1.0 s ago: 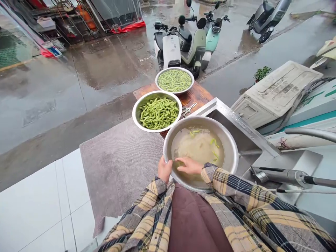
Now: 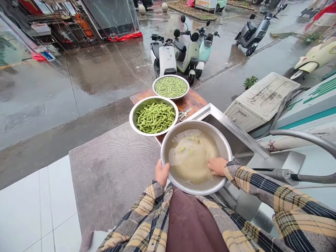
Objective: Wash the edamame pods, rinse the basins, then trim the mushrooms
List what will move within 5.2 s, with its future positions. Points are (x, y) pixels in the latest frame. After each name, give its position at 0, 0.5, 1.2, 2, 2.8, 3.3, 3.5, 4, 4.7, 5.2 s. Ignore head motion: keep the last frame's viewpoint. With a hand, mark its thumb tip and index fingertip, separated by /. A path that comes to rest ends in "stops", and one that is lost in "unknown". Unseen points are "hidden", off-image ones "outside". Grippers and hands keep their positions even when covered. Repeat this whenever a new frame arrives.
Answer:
small bunch of green edamame pods: hidden (193, 152) (177, 148) (164, 120) hidden hidden hidden hidden hidden hidden
single green edamame pod: hidden hidden hidden hidden hidden (171, 150) (197, 138) (181, 117) hidden hidden
right hand: (213, 173)/(211, 171) (188, 147)/(188, 149) (179, 145)/(177, 144) (161, 115)/(162, 113) (186, 147)/(183, 147) (170, 151)/(169, 151) (192, 144)/(191, 143) (176, 118)/(173, 118) (205, 146)/(201, 145) (191, 145)/(187, 146)

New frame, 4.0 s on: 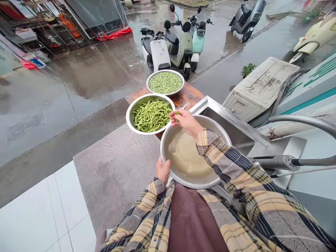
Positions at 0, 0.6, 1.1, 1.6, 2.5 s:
left hand: (170, 161)/(169, 157) (170, 161)/(169, 157) (170, 160)/(168, 157) (170, 161)/(168, 157) (175, 146)/(173, 141)
right hand: (172, 115)/(169, 115) (204, 141)/(200, 140) (190, 141)/(186, 141) (172, 108)/(169, 100) (221, 163)/(222, 161)

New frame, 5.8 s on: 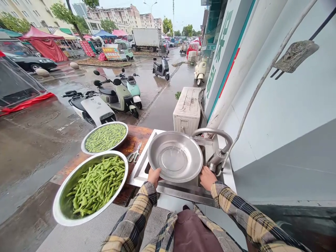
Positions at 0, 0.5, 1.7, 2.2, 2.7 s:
large steel washing basin: (175, 157) (173, 158) (168, 159) (171, 159) (174, 159)
left hand: (163, 170)/(160, 163) (162, 176)/(160, 171) (156, 177)/(154, 173) unknown
right hand: (201, 182)/(196, 174) (199, 195)/(194, 190) (199, 195)/(193, 190) unknown

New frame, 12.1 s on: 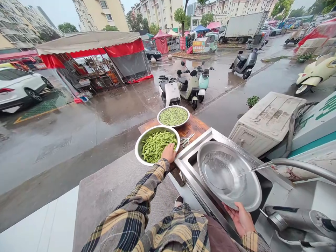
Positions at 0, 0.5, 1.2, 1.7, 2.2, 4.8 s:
large steel washing basin: (229, 175) (229, 178) (227, 175) (226, 170) (227, 170) (210, 158)
left hand: (176, 152)/(175, 144) (160, 139)/(155, 135) (157, 152)/(155, 144) (179, 150)/(175, 143) (211, 169)/(204, 162) (189, 174)/(189, 167)
right hand: (232, 202)/(233, 201) (233, 203)/(235, 201) (231, 200)/(234, 197) (234, 198)/(233, 197) (234, 196)/(233, 197) (223, 186)/(221, 186)

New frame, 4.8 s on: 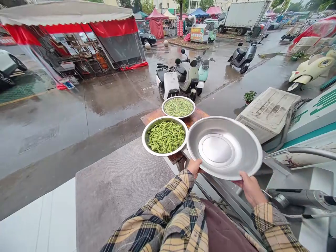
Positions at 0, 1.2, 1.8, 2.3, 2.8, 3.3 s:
large steel washing basin: (224, 147) (244, 165) (241, 161) (242, 162) stops
left hand: (204, 162)/(202, 156) (225, 169)/(219, 165) (225, 168)/(219, 164) (223, 169)/(218, 165) stops
right hand: (238, 172)/(235, 172) (251, 191)/(251, 189) (251, 188)/(250, 187) stops

